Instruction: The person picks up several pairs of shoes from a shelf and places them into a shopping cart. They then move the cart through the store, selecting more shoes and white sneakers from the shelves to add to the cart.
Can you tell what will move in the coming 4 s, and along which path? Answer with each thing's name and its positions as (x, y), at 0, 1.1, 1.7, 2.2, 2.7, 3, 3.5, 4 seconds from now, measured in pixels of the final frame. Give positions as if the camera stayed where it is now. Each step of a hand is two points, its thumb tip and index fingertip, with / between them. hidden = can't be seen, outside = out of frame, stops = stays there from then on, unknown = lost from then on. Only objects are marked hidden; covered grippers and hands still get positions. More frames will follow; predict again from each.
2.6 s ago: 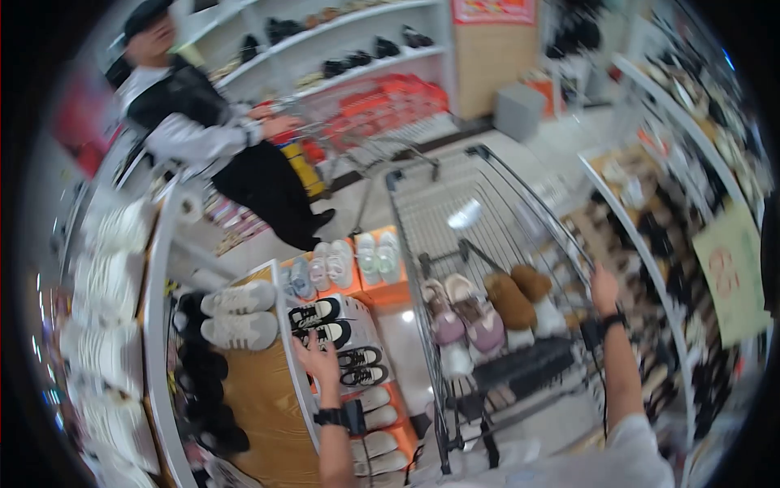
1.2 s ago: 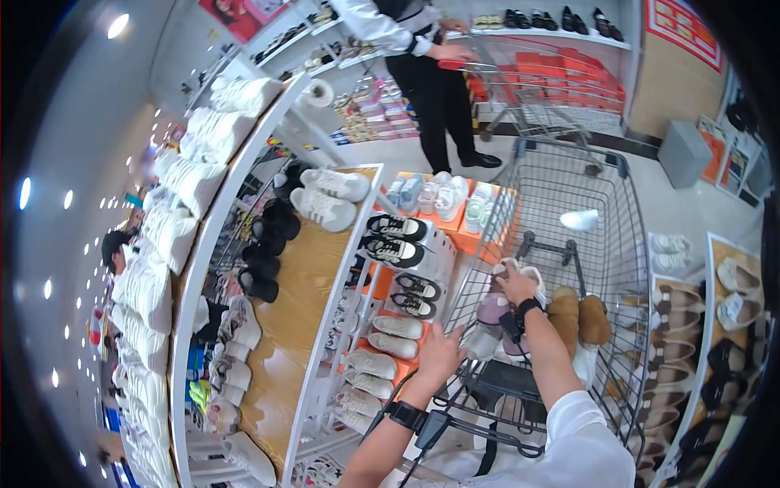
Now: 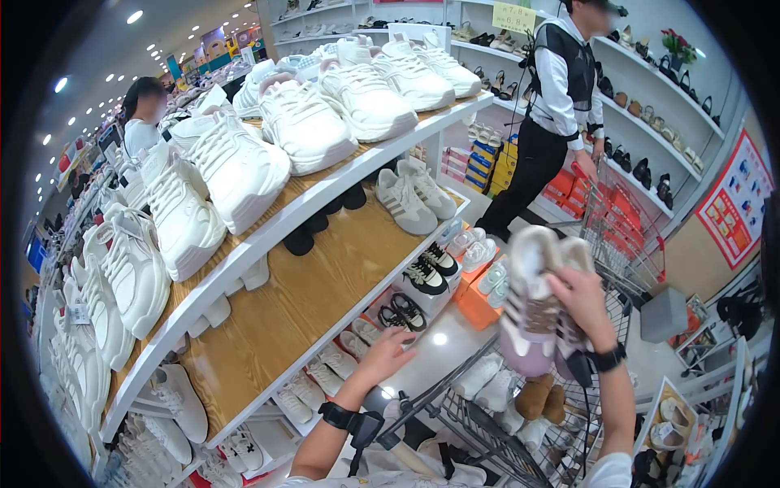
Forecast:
pair of purple and brown sneakers: (545, 299) (375, 249) (377, 238) (376, 231) (380, 234) (381, 230) (382, 230) (379, 236)
left hand: (416, 354)/(415, 336) (388, 284)/(355, 257) (374, 259)/(341, 241) (401, 280)/(397, 247) (408, 263)/(410, 240) (409, 261)/(411, 240) (384, 250)/(361, 229) (378, 247)/(346, 242)
right hand: (552, 278)/(558, 280) (398, 266)/(392, 244) (405, 246)/(405, 227) (405, 221)/(414, 191) (412, 228)/(424, 200) (412, 227)/(422, 198) (421, 226)/(438, 207) (417, 223)/(434, 215)

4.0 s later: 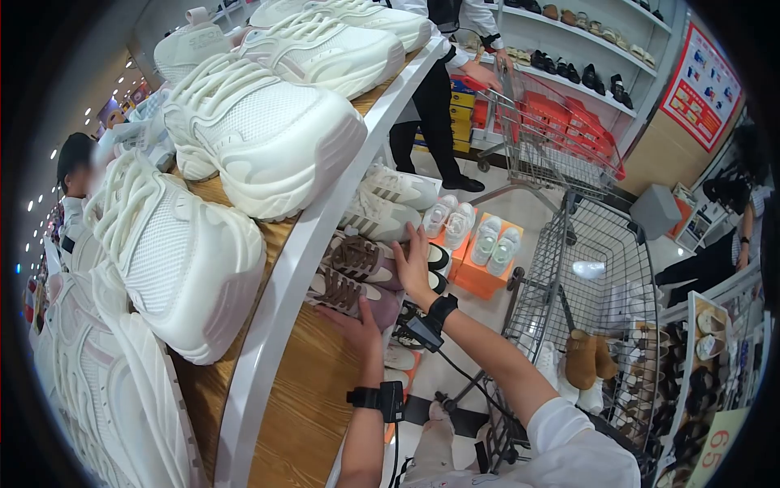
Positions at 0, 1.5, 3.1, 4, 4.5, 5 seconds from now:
pair of brown suede boots: (590, 359) (590, 359) (578, 362) (574, 359) (581, 357) (590, 355)
left hand: (362, 298)/(318, 306) (366, 339)/(339, 328) unknown
right hand: (396, 244)/(413, 223) (419, 252)/(423, 242) (596, 345)/(594, 343) (589, 346)/(586, 335) unknown

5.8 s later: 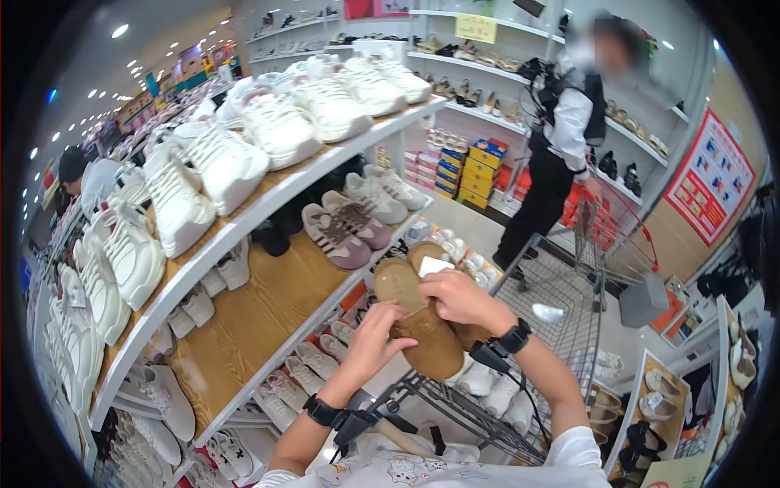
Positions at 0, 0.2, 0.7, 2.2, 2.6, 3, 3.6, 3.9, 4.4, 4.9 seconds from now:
pair of brown suede boots: (427, 311) (332, 295) (287, 297) hidden hidden hidden hidden hidden hidden hidden
left hand: (412, 343)/(401, 318) (322, 320)/(308, 302) (277, 294)/(266, 282) (454, 336)/(446, 330) (448, 331)/(441, 334) (466, 330)/(463, 327) (480, 323)/(475, 334) (479, 321)/(475, 330) (469, 317)/(467, 329) (468, 323)/(467, 339)
right hand: (437, 300)/(430, 299) (340, 282)/(333, 282) (296, 269)/(283, 251) (574, 408)/(577, 406) (573, 400)/(566, 405) (575, 394)/(573, 400) (586, 382)/(581, 385) (585, 376)/(578, 381) (583, 379)/(579, 380) (580, 388)/(575, 389)

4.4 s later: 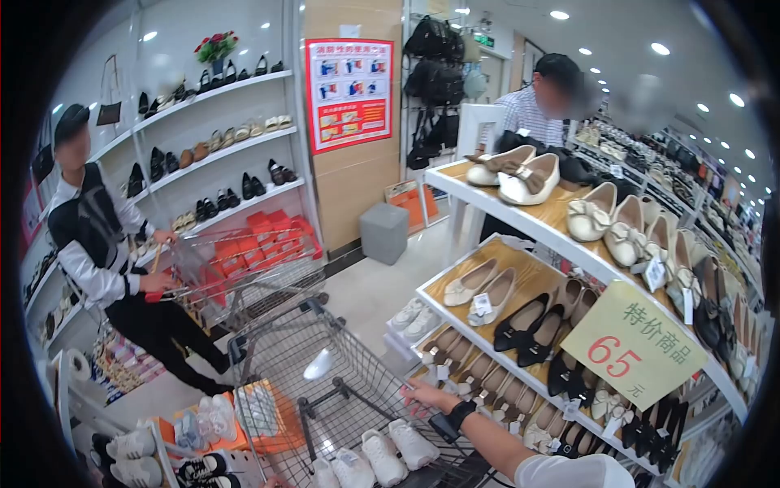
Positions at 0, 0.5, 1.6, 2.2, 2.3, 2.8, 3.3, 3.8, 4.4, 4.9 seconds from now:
gray metal shopping cart: (341, 403) (353, 412) (372, 429) (371, 434) (371, 436) (370, 441) (382, 447) (381, 455) outside outside
left hand: (271, 478)/(284, 484) outside outside outside outside outside outside outside outside outside
right hand: (403, 391)/(403, 391) (412, 400)/(411, 399) (431, 410)/(431, 408) (433, 414)/(432, 410) (434, 414)/(432, 411) (436, 416)/(433, 413) (441, 420)/(438, 417) (439, 426)/(438, 417) (478, 454)/(477, 453) (507, 469)/(503, 464)

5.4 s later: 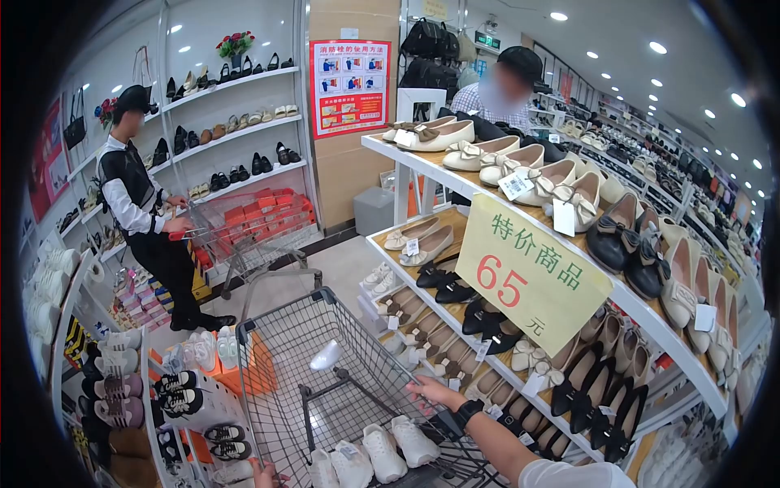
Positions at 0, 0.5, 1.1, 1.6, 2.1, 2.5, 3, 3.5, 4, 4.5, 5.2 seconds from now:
gray metal shopping cart: (341, 400) (339, 397) (340, 402) (340, 401) (343, 409) (341, 406) (321, 382) (314, 369) (309, 378) (316, 403) (304, 426)
left hand: (266, 464)/(277, 475) (265, 462)/(274, 469) (269, 464)/(278, 469) (270, 462)/(279, 466) (268, 456)/(279, 464) (267, 448)/(276, 454) (254, 415)/(259, 421) (250, 398)/(246, 403) (247, 401)/(242, 410) (244, 424)/(239, 434) (241, 456)/(238, 461)
right hand: (408, 387)/(409, 388) (404, 384)/(406, 384) (406, 386)/(408, 386) (406, 384)/(407, 386) (403, 379)/(406, 379) (397, 370)/(399, 372) (377, 339)/(380, 342) (367, 319)/(371, 321) (367, 325)/(369, 328) (372, 352)/(376, 348) (347, 439)/(356, 434)

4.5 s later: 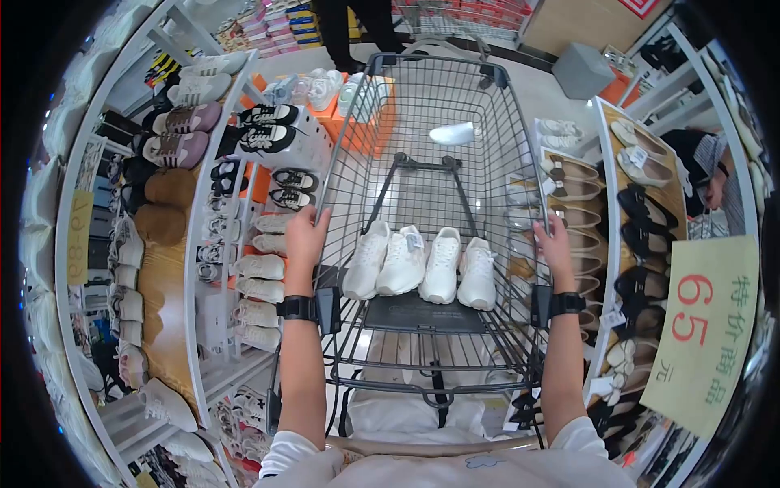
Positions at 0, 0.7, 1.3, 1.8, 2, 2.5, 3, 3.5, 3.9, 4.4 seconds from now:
gray metal shopping cart: (429, 220) (399, 240) (391, 251) (384, 272) stops
pair of white sneakers: (459, 271) (432, 294) (435, 308) (286, 349) (182, 344) (158, 311) (163, 301) (163, 293) (155, 287) (155, 287)
left hand: (330, 212)/(315, 221) (302, 246)/(294, 248) (294, 280)/(287, 280) (249, 317)/(243, 306) (179, 350)/(177, 338) (171, 339)/(151, 329) (183, 327)/(151, 329) (174, 323)/(147, 322) (183, 328)/(157, 327) (240, 346)/(239, 341)
right hand: (537, 224)/(542, 221) (428, 274)/(438, 272) (438, 276)/(445, 283) (256, 325)/(286, 328) (149, 338)/(160, 328) (129, 310)/(129, 303) (152, 308)/(141, 297) (155, 288)/(143, 283) (212, 287)/(201, 267) (428, 344)/(431, 330)

